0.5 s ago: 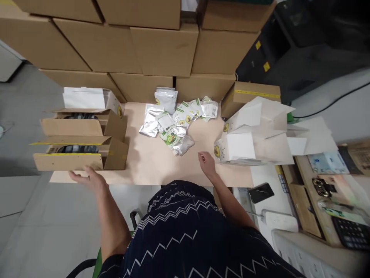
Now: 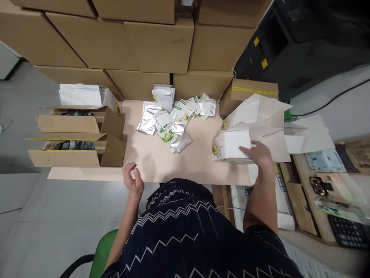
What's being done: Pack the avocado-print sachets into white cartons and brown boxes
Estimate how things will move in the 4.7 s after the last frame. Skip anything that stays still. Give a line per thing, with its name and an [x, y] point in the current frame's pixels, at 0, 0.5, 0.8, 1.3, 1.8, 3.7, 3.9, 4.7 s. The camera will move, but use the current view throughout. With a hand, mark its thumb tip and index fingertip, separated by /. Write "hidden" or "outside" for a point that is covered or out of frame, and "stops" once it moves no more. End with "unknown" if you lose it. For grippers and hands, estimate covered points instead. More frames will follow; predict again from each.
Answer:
white avocado-print carton: [240, 147] [193, 155] [194, 157] [191, 156] [193, 154] [151, 160] stops
avocado-print sachet: [169, 135] [169, 135] [169, 135] hidden hidden [178, 126] [177, 128] [162, 148]
left hand: [135, 169]/[134, 164] [188, 176]/[196, 171] [181, 169]/[185, 159] [168, 179]/[177, 155] [175, 166]/[175, 166] [153, 183]/[154, 185] [155, 182]/[156, 184] [158, 183]/[156, 180]
right hand: [241, 147]/[249, 144] [174, 182]/[170, 175] [184, 181]/[182, 173] [208, 165]/[222, 158] [202, 167]/[209, 156] [185, 120]/[187, 122] unknown

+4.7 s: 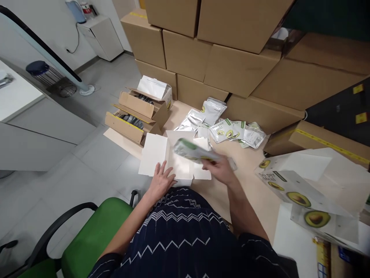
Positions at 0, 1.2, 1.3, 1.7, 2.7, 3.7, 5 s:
avocado-print sachet: [199, 153] [182, 175] [183, 177] [185, 178] [185, 174] hidden hidden
avocado-print sachet: [202, 132] [202, 132] [202, 132] [202, 132] hidden [180, 173] [182, 173]
left hand: [176, 180]/[175, 177] [174, 175]/[176, 176] [178, 178]/[179, 177] [176, 181]/[180, 180] [176, 180]/[181, 179] [177, 178]/[179, 170] [175, 179]/[180, 174]
right hand: [203, 160]/[202, 159] [189, 173]/[187, 175] [188, 175]/[187, 177] [203, 131]/[202, 133] unknown

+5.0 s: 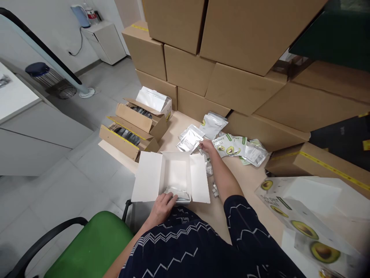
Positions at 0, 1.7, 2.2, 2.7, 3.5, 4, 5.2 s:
avocado-print sachet: hidden [190, 139] [190, 139] [190, 138] [180, 175] [176, 184] [180, 187]
left hand: [171, 202]/[177, 196] [175, 200]/[178, 192] [173, 201]/[178, 196] [172, 202]/[177, 198] [173, 200]/[179, 197] [174, 200]/[180, 195] [168, 186]/[175, 174]

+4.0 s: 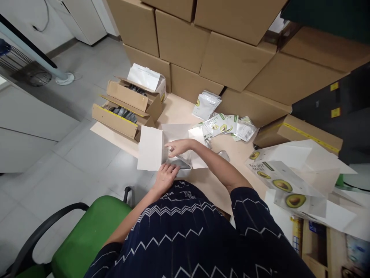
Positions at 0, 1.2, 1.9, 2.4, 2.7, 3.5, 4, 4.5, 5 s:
avocado-print sachet: [216, 125] [216, 125] [216, 125] [217, 123] [216, 124] [171, 141] [174, 145] [174, 144] [170, 150]
left hand: [174, 172]/[179, 167] [167, 160]/[174, 148] [173, 155]/[175, 156] [173, 155]/[175, 155] [174, 154]/[175, 154] [177, 155]/[176, 155] [176, 155]/[176, 154] [175, 156]/[176, 155] [175, 159]/[178, 158]
right hand: [171, 158]/[165, 149] [176, 153]/[175, 153] [179, 152]/[177, 154] [223, 129]/[224, 129] [221, 127]/[222, 129] [183, 142]/[179, 145] [179, 156]/[181, 155] [178, 149]/[175, 146] [179, 150]/[177, 147]

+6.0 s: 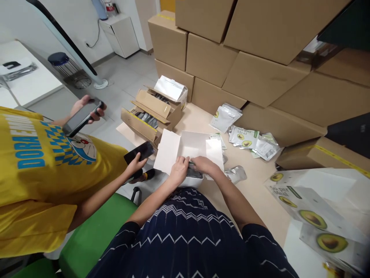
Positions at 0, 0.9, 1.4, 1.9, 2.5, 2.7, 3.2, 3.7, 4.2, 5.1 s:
avocado-print sachet: [225, 117] [225, 117] [225, 117] [223, 119] [232, 118] [231, 124] [201, 148] [197, 149] [192, 149] [188, 158]
left hand: [186, 164]/[190, 159] [186, 165]/[188, 166] [185, 165]/[188, 167] [186, 167]/[188, 168] [186, 166]/[188, 168] [185, 166]/[188, 168] [186, 166]/[188, 167] [185, 166]/[187, 167] [185, 165]/[188, 167] [185, 163]/[188, 155]
right hand: [192, 166]/[192, 164] [192, 167]/[192, 167] [231, 122]/[232, 118] [226, 121]/[232, 114] [237, 123]/[236, 122] [240, 134]/[236, 131] [217, 156]/[206, 149] [208, 156]/[202, 150] [202, 150]/[196, 147] [193, 160]/[190, 160]

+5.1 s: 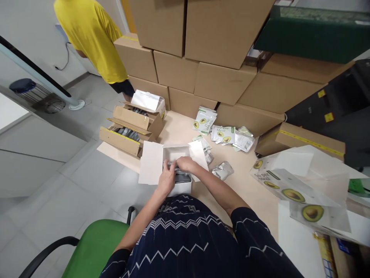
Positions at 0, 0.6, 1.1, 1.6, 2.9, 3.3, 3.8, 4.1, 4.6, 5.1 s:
avocado-print sachet: [205, 120] [205, 120] [201, 122] [210, 119] [174, 158] [173, 159] [180, 161] [180, 159] [178, 154] [178, 157]
right hand: [180, 167]/[178, 167] [212, 124]/[217, 122] [205, 123]/[208, 121] [217, 123]/[217, 125] [176, 161]/[175, 161] [176, 161]/[175, 161] [185, 156]/[182, 158] [212, 124]/[211, 126] [211, 115]/[214, 110] [212, 116]/[209, 118]

